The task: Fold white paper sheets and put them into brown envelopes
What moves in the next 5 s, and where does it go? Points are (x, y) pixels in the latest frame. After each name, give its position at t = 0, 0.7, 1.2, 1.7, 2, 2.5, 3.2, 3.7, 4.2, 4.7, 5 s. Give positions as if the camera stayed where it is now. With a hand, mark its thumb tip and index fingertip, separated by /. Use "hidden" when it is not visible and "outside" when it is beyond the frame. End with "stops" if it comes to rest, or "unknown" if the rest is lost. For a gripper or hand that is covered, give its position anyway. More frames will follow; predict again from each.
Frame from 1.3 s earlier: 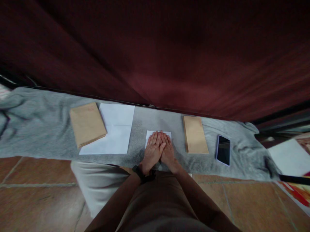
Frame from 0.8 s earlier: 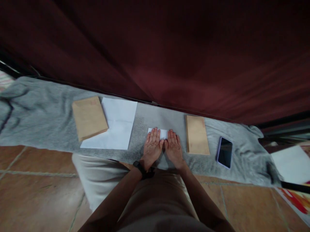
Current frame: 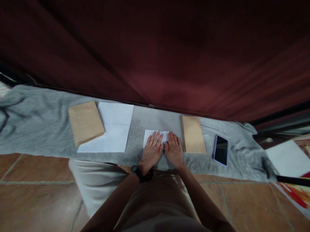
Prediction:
left hand: (161, 145)/(162, 135) (159, 143)/(160, 133) (153, 142)/(149, 132) (161, 148)/(163, 138) (157, 148)/(161, 138) (156, 143)/(153, 133) (152, 141)/(152, 132) (163, 145)/(163, 136) (157, 143)/(155, 133) (151, 143)/(150, 133) (160, 148)/(161, 137)
right hand: (167, 144)/(168, 135) (163, 143)/(164, 134) (165, 144)/(168, 134) (167, 144)/(168, 135) (161, 149)/(160, 140) (162, 144)/(164, 135) (159, 142)/(160, 133) (165, 144)/(166, 134) (167, 143)/(169, 133) (166, 144)/(167, 136) (166, 145)/(167, 136)

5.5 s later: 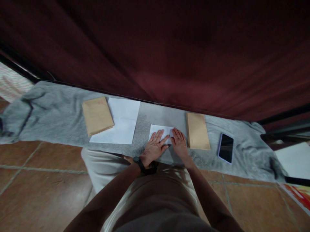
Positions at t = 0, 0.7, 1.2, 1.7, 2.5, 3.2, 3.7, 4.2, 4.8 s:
folded white paper: (162, 134) (162, 134) (162, 135) (162, 134) (162, 134) (163, 134) (163, 133) (168, 126) (163, 137)
left hand: (167, 147)/(169, 136) (163, 149)/(165, 139) (161, 149)/(164, 138) (164, 142)/(167, 133) (167, 140)/(169, 131) (157, 137)/(156, 127) (156, 137)/(155, 128) (164, 132)/(165, 127) (154, 134)/(155, 128)
right hand: (173, 138)/(172, 130) (170, 138)/(170, 130) (170, 138)/(169, 130) (166, 147)/(166, 136) (170, 138)/(172, 129) (174, 135)/(175, 128) (172, 134)/(170, 135) (163, 140)/(160, 134) (163, 141)/(162, 134)

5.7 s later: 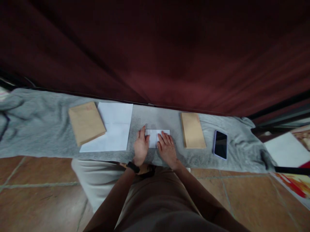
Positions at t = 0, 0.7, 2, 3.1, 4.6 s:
left hand: (147, 135)/(145, 126) (154, 144)/(155, 133) (158, 147)/(163, 138) (157, 143)/(154, 133) (151, 156)/(157, 148)
right hand: (158, 143)/(158, 135) (156, 140)/(154, 133) (157, 144)/(156, 134) (164, 144)/(167, 134) (168, 155)/(164, 147)

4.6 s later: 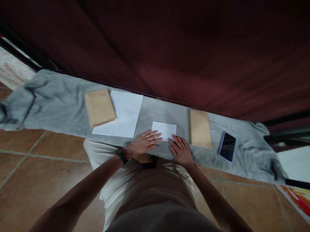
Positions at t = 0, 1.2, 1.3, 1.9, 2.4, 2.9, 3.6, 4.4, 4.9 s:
left hand: (156, 147)/(163, 140) (159, 137)/(161, 132) (158, 136)/(161, 131) (155, 127)/(155, 124) (155, 126)/(156, 121) (156, 124)/(157, 120) (150, 142)/(159, 141) (162, 139)/(159, 128) (156, 138)/(155, 128)
right hand: (172, 148)/(169, 140) (167, 136)/(167, 128) (168, 134)/(169, 126) (175, 129)/(175, 123) (174, 129)/(174, 126) (174, 125)/(172, 124) (177, 143)/(169, 139) (169, 139)/(174, 130) (176, 136)/(176, 130)

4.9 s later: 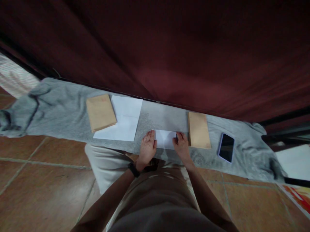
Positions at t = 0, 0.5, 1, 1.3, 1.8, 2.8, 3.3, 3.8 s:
folded white paper: (165, 139) (164, 139) (168, 140) (169, 133) (167, 137) stops
left hand: (155, 141)/(155, 131) (155, 136)/(151, 128) (154, 138)/(157, 135) (156, 137)/(155, 142) (156, 137)/(155, 141) (102, 122)/(88, 122) (94, 123)/(89, 124) (101, 124)/(94, 127)
right hand: (175, 138)/(175, 132) (172, 145)/(172, 137) (181, 145)/(176, 140) (179, 136)/(178, 136) (175, 137)/(176, 129) (159, 143)/(159, 135) stops

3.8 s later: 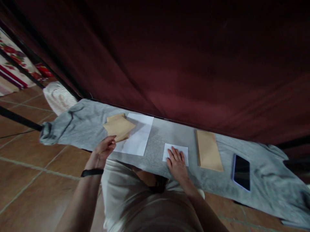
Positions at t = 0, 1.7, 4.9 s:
brown envelope: (119, 128) (156, 146) (169, 164)
left hand: (119, 137)/(114, 140) (168, 163)/(166, 146) (153, 165)/(167, 152)

